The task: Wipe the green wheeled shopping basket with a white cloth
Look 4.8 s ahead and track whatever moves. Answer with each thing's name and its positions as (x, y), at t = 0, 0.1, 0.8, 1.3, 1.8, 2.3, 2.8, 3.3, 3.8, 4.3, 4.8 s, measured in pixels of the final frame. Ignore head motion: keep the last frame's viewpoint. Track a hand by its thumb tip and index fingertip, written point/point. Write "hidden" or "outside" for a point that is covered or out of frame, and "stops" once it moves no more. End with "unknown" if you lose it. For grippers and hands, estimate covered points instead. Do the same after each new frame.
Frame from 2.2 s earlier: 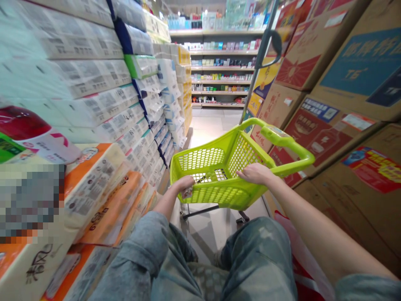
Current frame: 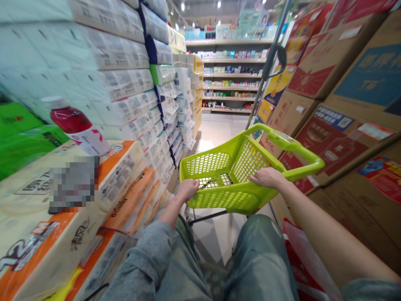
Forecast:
green wheeled shopping basket: (236, 175) (236, 174) (235, 172) (234, 172) (232, 171) (231, 171) (233, 169) (234, 166) stops
crumpled whitish cloth: hidden hidden hidden (215, 182) (215, 182) (213, 182) (189, 186) (207, 194) (196, 204) (202, 210) (201, 205)
left hand: (200, 180)/(197, 189) (200, 181)/(196, 190) (194, 181)/(195, 187) (213, 186)/(216, 178) (213, 181)/(213, 175) (212, 183)/(211, 182) (187, 186)/(188, 187) (207, 194)/(208, 194) (193, 201)/(188, 200) (206, 207)/(204, 207) (196, 198)/(196, 198)
right hand: (248, 177)/(259, 181) (248, 177)/(259, 181) (248, 175)/(258, 180) (244, 172)/(254, 178) (240, 170)/(250, 176) (241, 170)/(251, 176) (241, 170)/(251, 176) (218, 179)/(226, 184) (224, 178)/(230, 184) stops

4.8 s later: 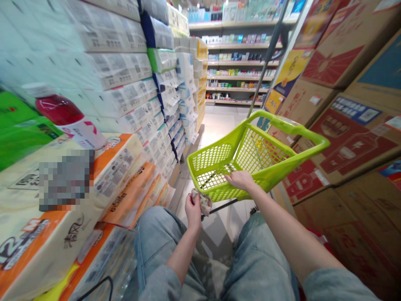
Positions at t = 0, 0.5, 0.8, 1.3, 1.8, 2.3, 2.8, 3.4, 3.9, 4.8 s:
crumpled whitish cloth: (202, 201) (197, 180) (193, 173) (207, 194) (197, 183) (206, 197) (194, 179) (205, 200) (202, 189) (195, 182)
left hand: (197, 194)/(196, 194) (198, 179)/(196, 180) (194, 170)/(190, 173) (210, 190)/(205, 194) (197, 173)/(195, 179) (206, 189)/(202, 192) (195, 172)/(190, 176) (203, 190)/(198, 194) (205, 186)/(201, 185) (200, 183)/(197, 182)
right hand: (225, 175)/(233, 181) (227, 177)/(235, 183) (230, 179)/(238, 185) (236, 179)/(242, 185) (233, 180)/(239, 186) (234, 180)/(241, 186) (226, 179)/(233, 185) (232, 180)/(238, 187) (232, 181)/(240, 188) (227, 180)/(233, 187)

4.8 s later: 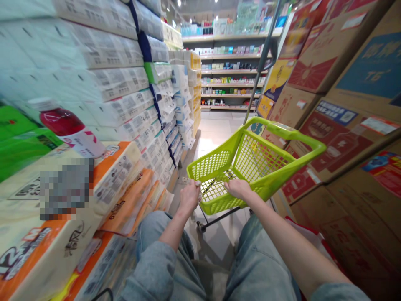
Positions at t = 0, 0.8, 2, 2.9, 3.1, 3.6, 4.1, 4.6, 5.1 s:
green wheeled shopping basket: (239, 170) (241, 172) (245, 176) (233, 166) (231, 166) (227, 165) stops
crumpled whitish cloth: (193, 186) (195, 189) (187, 174) (192, 180) (194, 182) (193, 185) (203, 198) (202, 200) (203, 202)
left hand: (198, 186)/(195, 186) (198, 190)/(195, 189) (193, 177)/(191, 175) (197, 180)/(193, 178) (198, 179)/(194, 178) (191, 179)/(188, 182) (202, 196)/(204, 195) (198, 193)/(199, 196) (201, 193)/(201, 196)
right hand: (224, 182)/(230, 189) (211, 184)/(216, 190) (205, 202)/(212, 205) (209, 186)/(215, 192) (209, 187)/(215, 194) (213, 190)/(219, 197) (211, 190)/(216, 197) stops

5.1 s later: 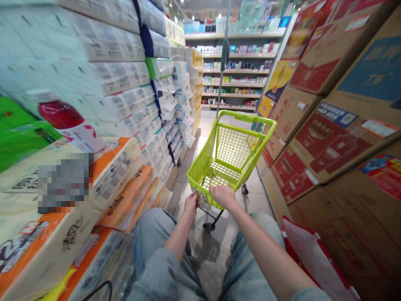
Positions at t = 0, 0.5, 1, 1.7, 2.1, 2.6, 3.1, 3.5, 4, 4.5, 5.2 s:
crumpled whitish cloth: (202, 200) (199, 197) (200, 199) (202, 200) (204, 202) (199, 202) (201, 200) (210, 206) (209, 207) (214, 210) (186, 185)
left hand: (200, 191)/(200, 194) (199, 193)/(200, 197) (201, 199)/(202, 203) (204, 202)/(207, 205) (206, 207)/(209, 209) (203, 201)/(204, 204) (205, 204)/(205, 205) (213, 206)/(214, 204) (210, 207)/(211, 208) (215, 211)/(218, 208) (187, 186)/(189, 184)

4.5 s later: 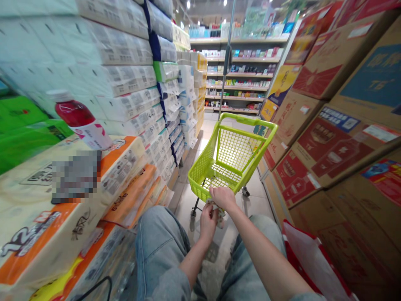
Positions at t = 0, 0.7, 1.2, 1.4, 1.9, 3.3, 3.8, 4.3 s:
crumpled whitish cloth: (216, 209) (188, 184) (189, 167) (192, 169) (195, 177) (194, 194) (199, 188) (206, 200)
left hand: (216, 211)/(220, 208) (189, 185)/(191, 183) (189, 166)/(190, 167) (194, 170)/(192, 170) (198, 175)/(194, 177) (192, 184)/(195, 190) (202, 184)/(204, 185) (204, 199)/(205, 198)
right hand: (211, 188)/(216, 195) (211, 189)/(216, 196) (211, 189)/(216, 197) (211, 189)/(217, 197) (219, 191)/(225, 199) (218, 188)/(221, 195) (219, 189)/(222, 196) (222, 190)/(224, 196)

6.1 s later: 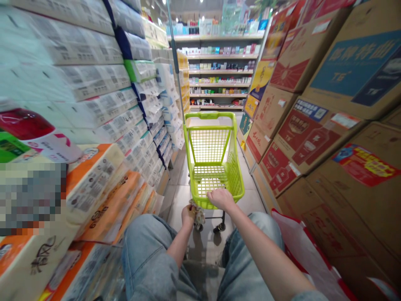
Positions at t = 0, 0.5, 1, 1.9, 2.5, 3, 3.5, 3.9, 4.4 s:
crumpled whitish cloth: (197, 213) (198, 210) (190, 203) (188, 176) (190, 180) (191, 170) (191, 173) (194, 178) hidden
left hand: (195, 206)/(197, 209) (195, 206)/(197, 208) (186, 198)/(189, 200) (194, 176)/(190, 175) (196, 179)/(192, 179) (195, 171)/(192, 172) (194, 172)/(193, 175) (200, 175)/(199, 179) unknown

